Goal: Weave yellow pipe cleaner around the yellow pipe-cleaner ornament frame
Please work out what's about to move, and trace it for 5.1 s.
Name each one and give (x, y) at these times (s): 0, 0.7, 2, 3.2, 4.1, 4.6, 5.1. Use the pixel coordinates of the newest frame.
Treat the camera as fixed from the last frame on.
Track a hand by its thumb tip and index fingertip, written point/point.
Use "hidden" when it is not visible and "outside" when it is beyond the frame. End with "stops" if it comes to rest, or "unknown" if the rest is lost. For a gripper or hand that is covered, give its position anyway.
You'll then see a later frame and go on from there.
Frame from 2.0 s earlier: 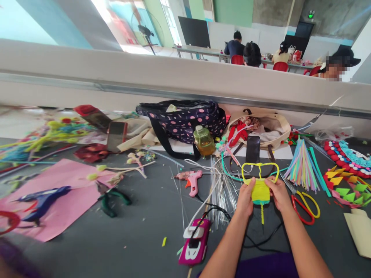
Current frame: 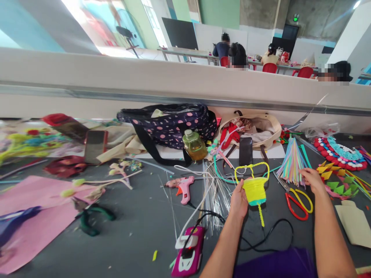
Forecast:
yellow pipe-cleaner ornament frame: (254, 188) (255, 189) (263, 192) (261, 190) (261, 188) stops
light green pipe cleaner: hidden (290, 174) (292, 178) (279, 179) stops
left hand: (244, 181)/(251, 179) (246, 180)/(252, 181) (259, 186)/(259, 187) (249, 183)/(250, 188) (247, 181)/(248, 179) stops

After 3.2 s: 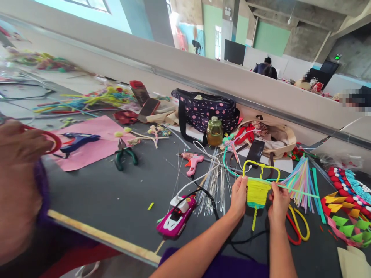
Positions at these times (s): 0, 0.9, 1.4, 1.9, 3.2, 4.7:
left hand: (249, 177)/(248, 184) (249, 174)/(250, 175) stops

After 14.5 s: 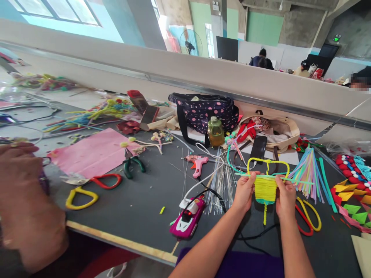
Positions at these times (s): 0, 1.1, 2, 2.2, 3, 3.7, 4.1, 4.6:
left hand: (256, 173)/(260, 174) (249, 169)/(254, 170) (249, 169)/(253, 169) (251, 170)/(254, 170) (255, 173)/(255, 172) (258, 174)/(258, 175) (256, 173)/(256, 174) (256, 173)/(255, 177)
right hand: (277, 178)/(279, 177) (282, 177)/(281, 177) (285, 177)/(284, 177) (286, 177)/(286, 177) (282, 177)/(282, 177) (275, 179)/(275, 178) stops

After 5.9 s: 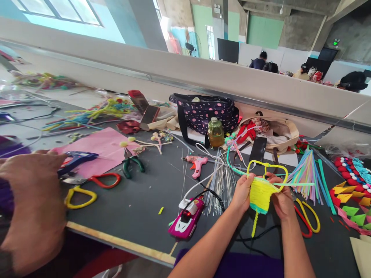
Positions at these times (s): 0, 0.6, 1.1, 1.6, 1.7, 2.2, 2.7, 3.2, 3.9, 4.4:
yellow pipe-cleaner ornament frame: (262, 193) (263, 193) (265, 194) (264, 193) (265, 194) (265, 195) (271, 194) (270, 196) (269, 196) (267, 195)
light green pipe cleaner: (274, 184) (272, 182) (270, 182) (269, 181) (270, 183) (279, 186) (281, 188) (279, 189) (280, 191) (281, 192)
left hand: (256, 174)/(255, 178) (256, 174)/(256, 177) (258, 175)/(258, 179) (258, 175)/(258, 179) (258, 174)/(257, 178) (257, 174)/(257, 174) (268, 187)/(271, 187) (269, 188)/(272, 187) (266, 185)/(265, 188) (268, 186)/(268, 187)

